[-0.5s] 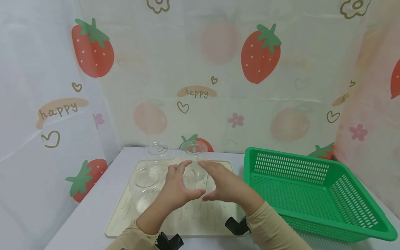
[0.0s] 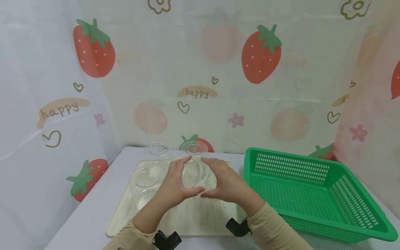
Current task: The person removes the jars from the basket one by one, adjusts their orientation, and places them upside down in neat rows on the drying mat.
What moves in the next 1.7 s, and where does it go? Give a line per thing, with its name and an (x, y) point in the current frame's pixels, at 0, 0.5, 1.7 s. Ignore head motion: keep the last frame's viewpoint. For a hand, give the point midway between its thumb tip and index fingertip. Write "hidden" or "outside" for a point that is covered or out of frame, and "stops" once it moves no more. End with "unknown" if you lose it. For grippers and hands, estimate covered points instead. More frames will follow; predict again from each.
clear plastic jar: (196, 176) (196, 173) (196, 188)
left hand: (196, 168) (185, 160) (175, 159)

